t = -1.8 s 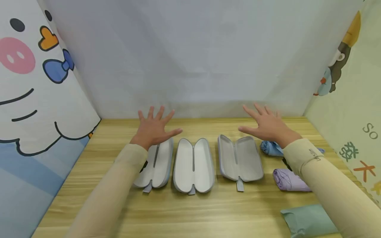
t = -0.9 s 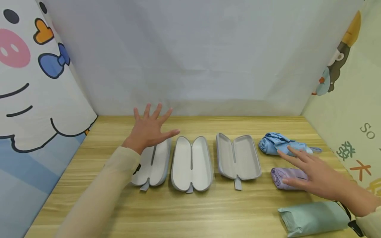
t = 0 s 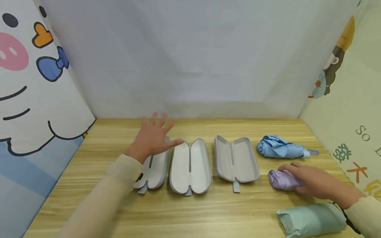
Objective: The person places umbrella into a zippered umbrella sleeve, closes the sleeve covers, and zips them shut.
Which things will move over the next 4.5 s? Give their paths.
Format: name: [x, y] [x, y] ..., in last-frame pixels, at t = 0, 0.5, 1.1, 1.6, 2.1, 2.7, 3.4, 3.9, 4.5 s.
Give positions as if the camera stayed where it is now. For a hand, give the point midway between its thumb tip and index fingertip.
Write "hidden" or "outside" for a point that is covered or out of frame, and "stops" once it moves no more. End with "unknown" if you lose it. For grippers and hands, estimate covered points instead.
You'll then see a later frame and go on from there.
purple folded umbrella: [292, 180] [290, 180] [265, 138] [246, 139] [243, 157] [242, 162] [243, 162] [242, 161] [243, 165]
right hand: [276, 177] [273, 175] [249, 123] [236, 123] [234, 139] [232, 146] [234, 174] [232, 173] [237, 162]

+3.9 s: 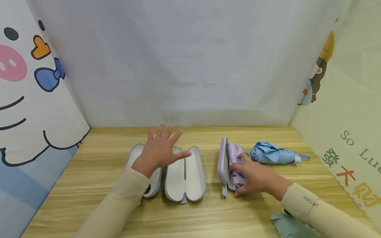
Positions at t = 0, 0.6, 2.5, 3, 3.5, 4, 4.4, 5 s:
purple folded umbrella: [236, 167] [237, 170] [237, 179] [236, 181] [236, 181] hidden hidden hidden
purple zippered case with grey lining: [232, 167] [232, 168] [237, 173] [238, 174] [237, 177] [236, 179] [237, 180] [238, 154]
right hand: [227, 178] [231, 167] [240, 176] [227, 162] [234, 173] [231, 174] [233, 176] [236, 154]

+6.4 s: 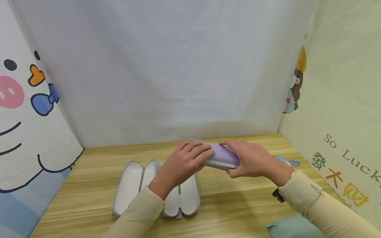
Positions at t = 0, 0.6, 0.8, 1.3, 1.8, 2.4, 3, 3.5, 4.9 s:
purple zippered case with grey lining: [216, 155] [217, 149] [214, 149] [203, 149] [201, 151] [201, 148] [196, 145] [194, 146] [187, 145]
left hand: [205, 156] [194, 145] [199, 146] [193, 144] [194, 146] [199, 150] [199, 153] [196, 150] [198, 145]
right hand: [219, 155] [223, 156] [219, 155] [218, 149] [215, 153] [214, 149] [214, 152] [215, 151] [210, 151]

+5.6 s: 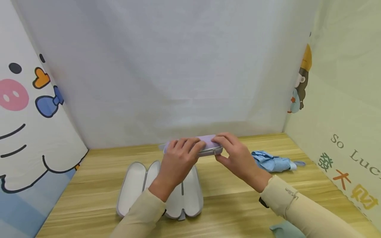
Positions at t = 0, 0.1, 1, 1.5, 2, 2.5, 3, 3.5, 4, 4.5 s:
purple zippered case with grey lining: [194, 146] [199, 145] [204, 142] [201, 142] [202, 140] [195, 142] [197, 144] [203, 146] [201, 153] [193, 151]
left hand: [197, 146] [193, 147] [196, 148] [196, 149] [194, 146] [194, 144] [197, 147] [193, 152] [195, 152] [189, 150]
right hand: [211, 146] [214, 144] [224, 141] [221, 141] [222, 139] [203, 151] [203, 145] [206, 146] [202, 150] [207, 150]

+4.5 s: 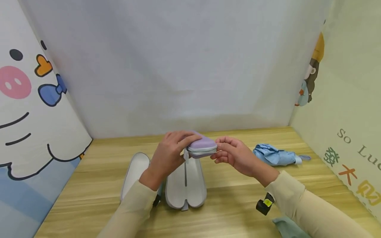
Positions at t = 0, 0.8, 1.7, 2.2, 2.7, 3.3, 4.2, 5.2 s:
purple zippered case with grey lining: [198, 145] [193, 141] [187, 138] [184, 137] [185, 138] [184, 140] [211, 145] [226, 172]
left hand: [194, 143] [193, 139] [193, 141] [196, 140] [195, 143] [195, 146] [197, 151] [177, 148]
right hand: [213, 144] [214, 143] [212, 144] [208, 146] [207, 145] [207, 145] [222, 143] [223, 178]

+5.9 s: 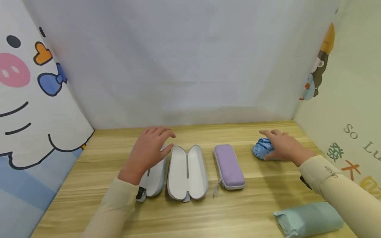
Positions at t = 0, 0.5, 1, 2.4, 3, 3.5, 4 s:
mint green folded umbrella: [309, 219] [309, 219] [309, 219] [268, 178] [209, 139] [199, 154] [202, 167]
left hand: [172, 141] [161, 140] [161, 140] [173, 145] [175, 160] [175, 175] [178, 180]
right hand: [255, 144] [255, 149] [260, 170] [244, 156] [203, 120] [192, 133] [192, 147]

